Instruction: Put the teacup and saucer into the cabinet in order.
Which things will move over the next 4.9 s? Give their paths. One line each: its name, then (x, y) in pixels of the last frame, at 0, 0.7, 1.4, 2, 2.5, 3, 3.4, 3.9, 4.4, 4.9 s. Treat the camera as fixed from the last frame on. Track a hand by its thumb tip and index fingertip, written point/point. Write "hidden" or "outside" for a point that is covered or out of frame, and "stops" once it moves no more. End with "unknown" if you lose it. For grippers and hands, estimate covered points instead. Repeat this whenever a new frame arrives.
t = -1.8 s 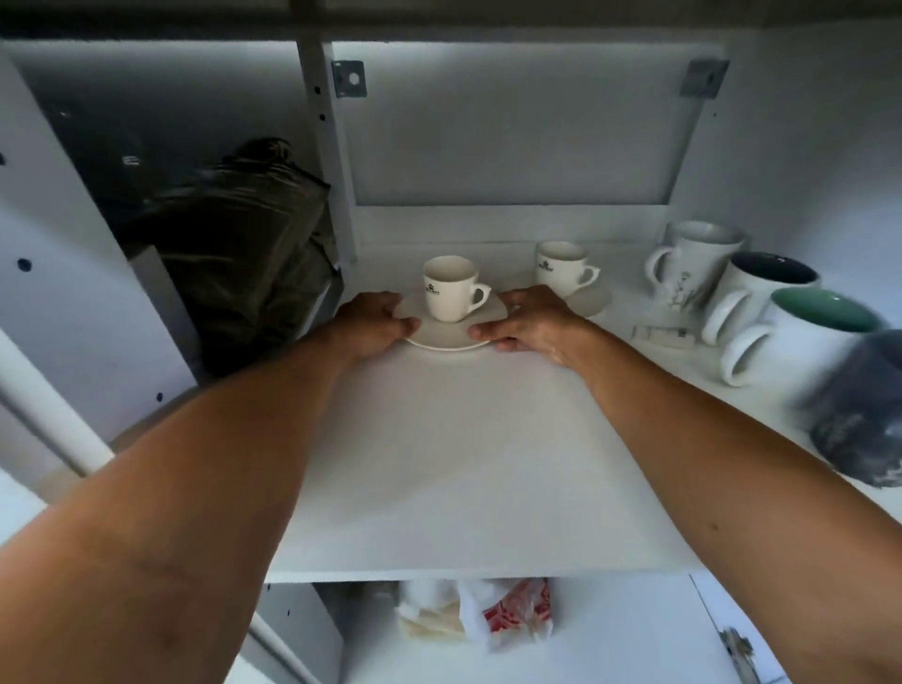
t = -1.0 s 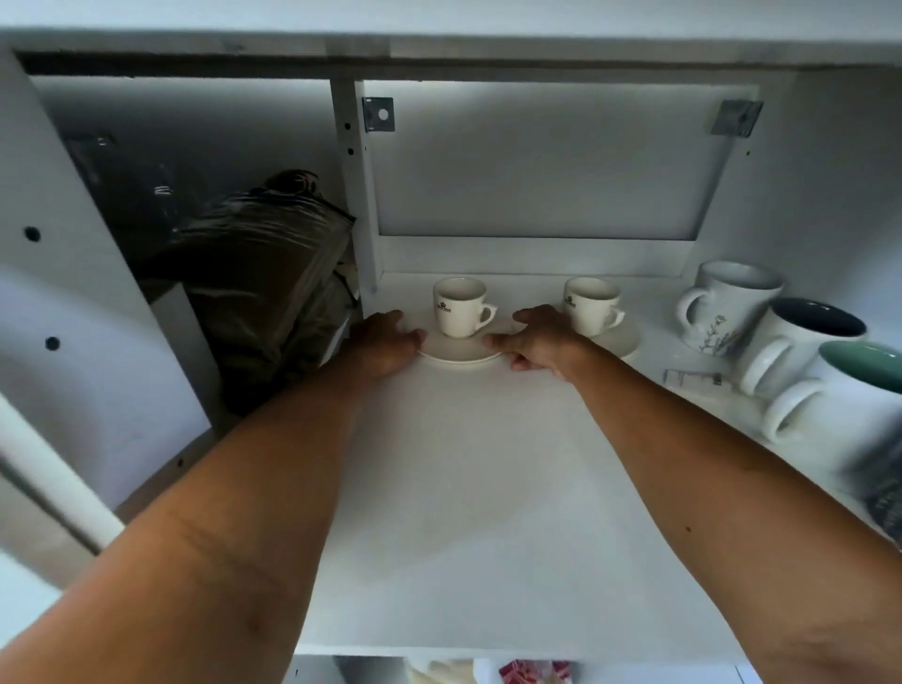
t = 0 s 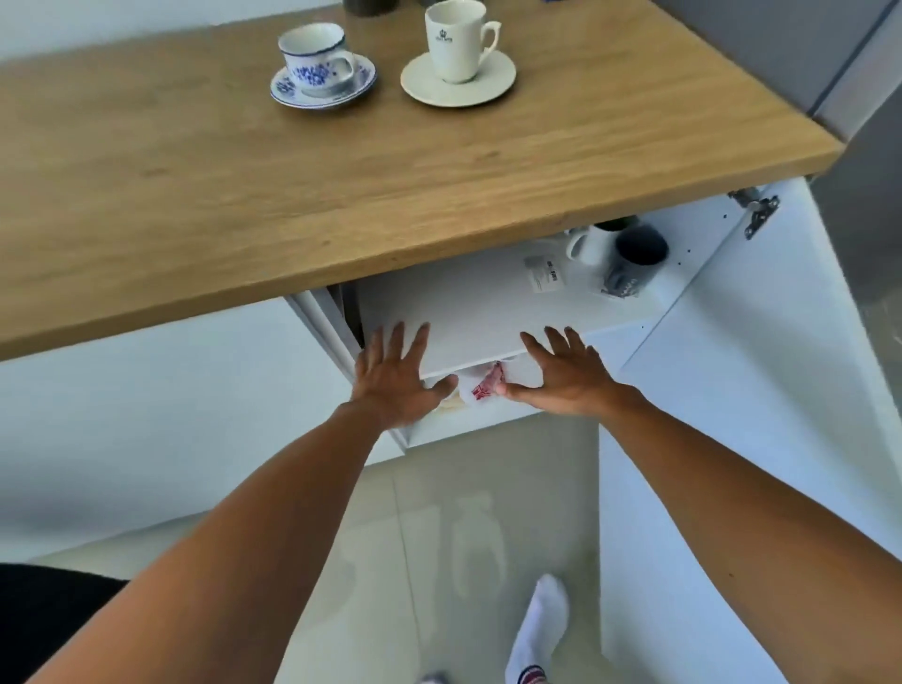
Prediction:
cream teacup and saucer: (458, 56) (458, 56) (458, 56) (459, 61) (471, 16) (506, 52) (573, 188) (580, 362) (521, 322) (508, 275)
left hand: (453, 375)/(424, 321) (448, 305)/(394, 206) (422, 70)/(390, 22) (444, 91)/(404, 66) (456, 60)/(417, 31) (478, 124)/(444, 74) (526, 262)/(481, 185) (542, 428)/(492, 331) (500, 352)/(487, 302) (497, 290)/(491, 257)
right hand: (499, 388)/(525, 331) (605, 355)/(632, 249) (495, 67)/(532, 26) (483, 77)/(489, 43) (495, 53)/outside (530, 119)/(543, 24) (597, 277)/(609, 178) (606, 445)/(621, 329) (536, 363)/(545, 304) (520, 300)/(527, 273)

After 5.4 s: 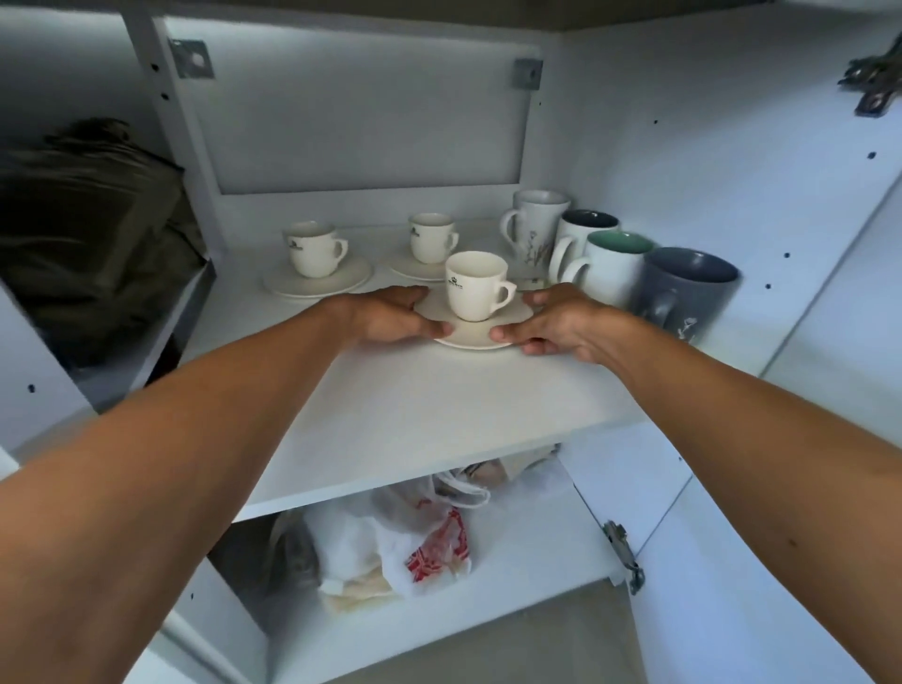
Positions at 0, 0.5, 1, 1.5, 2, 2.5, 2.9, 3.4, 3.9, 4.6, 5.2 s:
left hand: (460, 328)/(434, 292) (467, 326)/(435, 293) (434, 403)/(391, 326) unknown
right hand: (483, 335)/(517, 298) (494, 334)/(532, 304) (553, 381)/(574, 311) unknown

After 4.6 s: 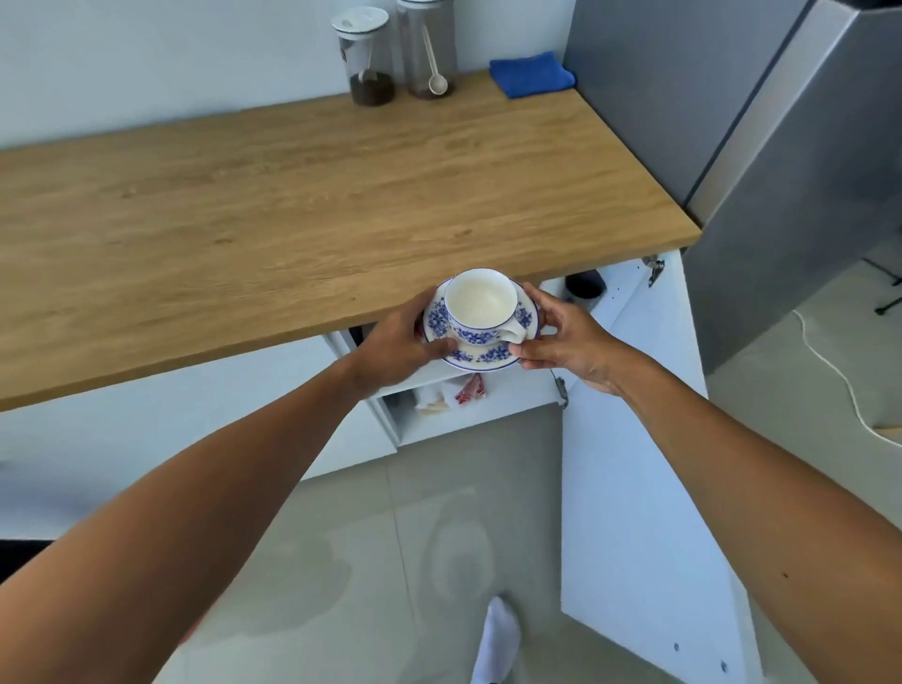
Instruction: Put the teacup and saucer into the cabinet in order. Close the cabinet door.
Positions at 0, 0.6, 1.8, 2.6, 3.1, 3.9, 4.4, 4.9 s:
blue floral teacup and saucer: (481, 317) (451, 383) (422, 302) stops
white cabinet door: (641, 479) (641, 479) (641, 479) (641, 479) (641, 479) (641, 479) (702, 503) (637, 483)
left hand: (461, 345)/(457, 292) (436, 405)/(429, 362) (418, 315)/(403, 293) (427, 351)/(404, 320) (440, 414)/(423, 365) (609, 551)/(578, 474) outside/(719, 639) outside/(586, 607)
right hand: (510, 353)/(509, 284) (473, 412)/(474, 361) (440, 313)/(442, 306) (457, 355)/(467, 325) (480, 439)/(501, 382) (754, 609)/(774, 545) outside/(748, 653) (628, 643)/(620, 651)

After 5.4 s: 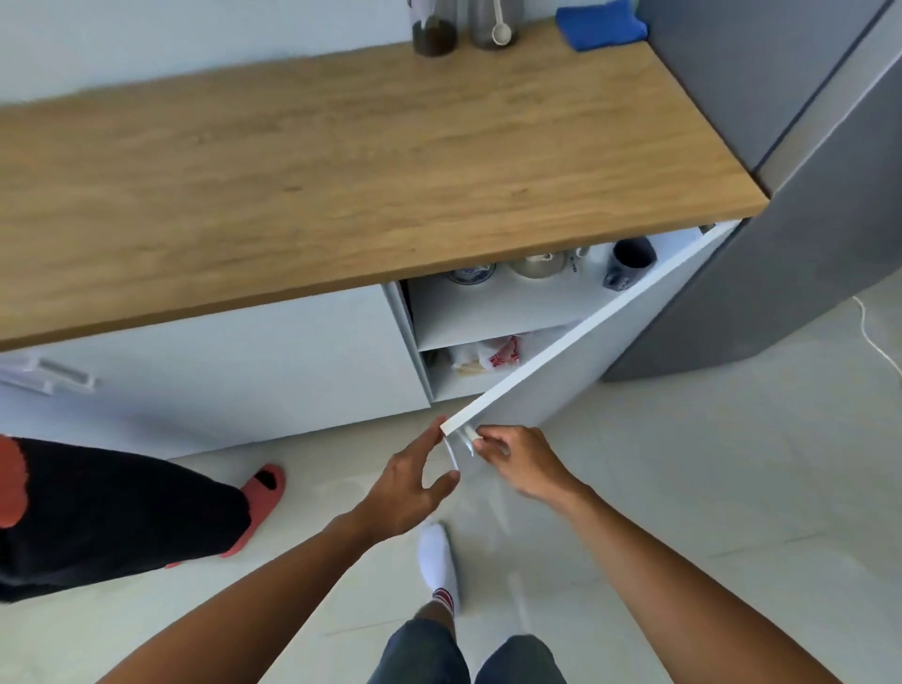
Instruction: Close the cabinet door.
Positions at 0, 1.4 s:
white cabinet door: (585, 346) (555, 308)
left hand: (460, 472)/(446, 416) (396, 333)/(390, 295)
right hand: (475, 443)/(473, 452) (406, 301)/(408, 312)

